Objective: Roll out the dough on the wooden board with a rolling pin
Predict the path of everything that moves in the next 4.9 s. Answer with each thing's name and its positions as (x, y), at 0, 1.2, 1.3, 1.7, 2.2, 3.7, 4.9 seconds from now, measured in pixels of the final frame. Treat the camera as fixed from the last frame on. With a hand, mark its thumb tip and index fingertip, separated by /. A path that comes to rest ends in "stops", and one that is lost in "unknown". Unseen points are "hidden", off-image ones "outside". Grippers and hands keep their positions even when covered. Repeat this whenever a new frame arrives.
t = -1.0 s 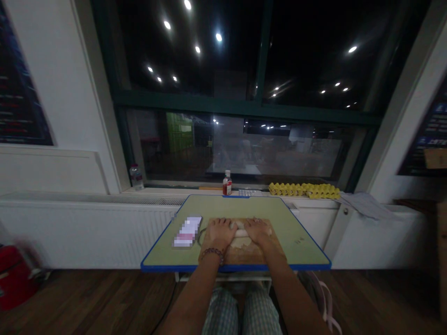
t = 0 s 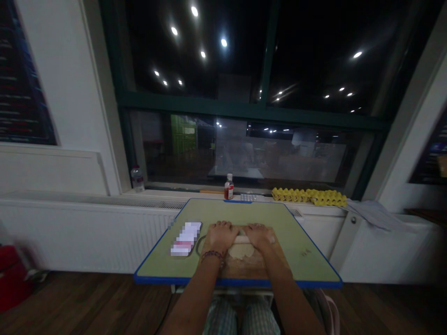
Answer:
left hand: (235, 230)/(234, 231) (235, 221)/(230, 227) (235, 220)/(229, 226) (235, 218)/(230, 225) (232, 216)/(230, 222) (232, 230)/(232, 231) (235, 233)/(231, 233)

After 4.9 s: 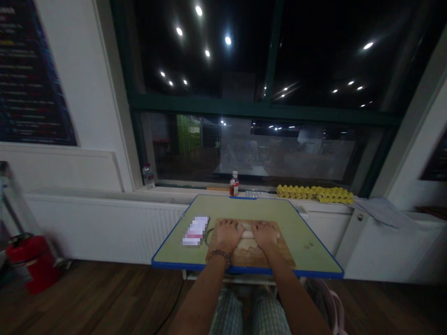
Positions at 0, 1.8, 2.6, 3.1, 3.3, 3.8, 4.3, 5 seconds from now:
wooden rolling pin: (247, 234) (246, 229) (247, 226) (246, 225) (246, 225) (245, 226) (246, 227) (247, 232)
left hand: (240, 226)/(237, 227) (241, 217)/(239, 215) (238, 209)/(234, 207) (238, 207)/(235, 207) (237, 207)/(235, 207) (237, 210)/(233, 211) (238, 216)/(236, 217) (239, 225)/(236, 225)
right hand: (256, 227)/(256, 227) (252, 219)/(253, 221) (251, 210)/(253, 214) (252, 207)/(253, 211) (252, 207)/(253, 211) (252, 211)/(256, 213) (252, 215)/(257, 214) (253, 225)/(253, 224)

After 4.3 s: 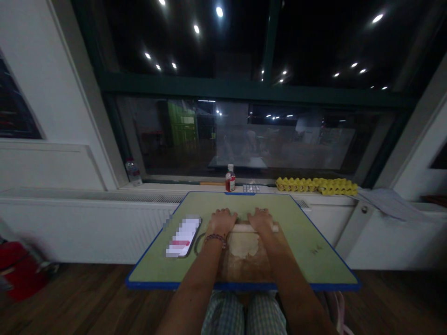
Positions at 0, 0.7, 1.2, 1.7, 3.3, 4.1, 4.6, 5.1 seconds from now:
wooden rolling pin: (243, 228) (245, 235) (244, 239) (245, 238) (244, 229) (244, 225) stops
left hand: (235, 216)/(232, 217) (235, 228)/(232, 227) (236, 233)/(232, 230) (235, 231)/(232, 231) (236, 217)/(234, 215) (237, 210)/(232, 211) stops
right hand: (250, 214)/(256, 213) (251, 227)/(251, 224) unknown

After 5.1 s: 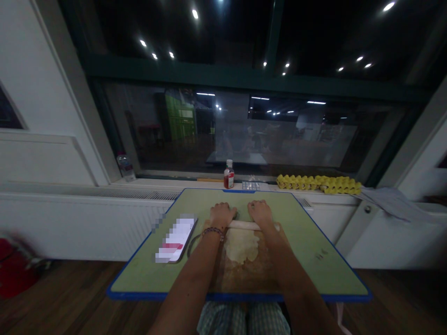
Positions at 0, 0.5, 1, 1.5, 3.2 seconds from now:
wooden rolling pin: (243, 225) (243, 226) (243, 232) (243, 236) (243, 231)
left hand: (235, 208)/(228, 210) (235, 214)/(232, 215) (232, 225)/(232, 226) (234, 230)/(227, 224) (233, 223)/(231, 222)
right hand: (251, 204)/(252, 207) (250, 209)/(253, 212) (250, 221)/(250, 221) (251, 228)/(251, 225) (252, 221)/(254, 220)

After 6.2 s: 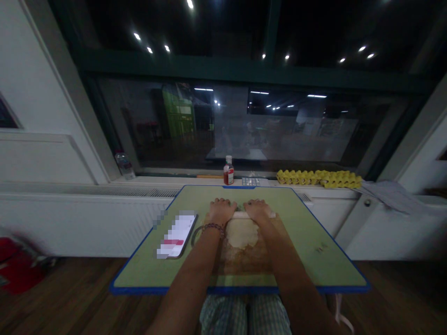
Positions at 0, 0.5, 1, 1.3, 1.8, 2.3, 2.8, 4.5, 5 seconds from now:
wooden rolling pin: (241, 215) (242, 218) (241, 223) (242, 225) (242, 227) (241, 233) (241, 241) (243, 231) (243, 229)
right hand: (245, 204)/(250, 206) (251, 213)/(251, 213) unknown

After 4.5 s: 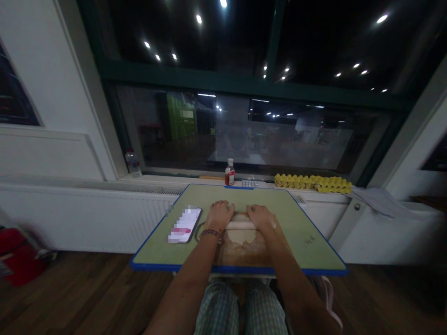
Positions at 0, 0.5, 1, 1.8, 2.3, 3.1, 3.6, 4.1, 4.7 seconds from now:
left hand: (233, 205)/(229, 207) (233, 202)/(228, 206) (233, 201)/(228, 204) (233, 202)/(227, 206) (233, 202)/(228, 206) (234, 217)/(231, 218) (236, 223)/(231, 222) (243, 227)/(236, 219) (243, 221)/(236, 215)
right hand: (249, 207)/(251, 211) (250, 203)/(251, 209) (251, 201)/(251, 206) (250, 201)/(250, 206) (252, 204)/(253, 209) (252, 219)/(251, 218) (255, 223)/(256, 222) (255, 222)/(256, 223) (253, 218)/(253, 218)

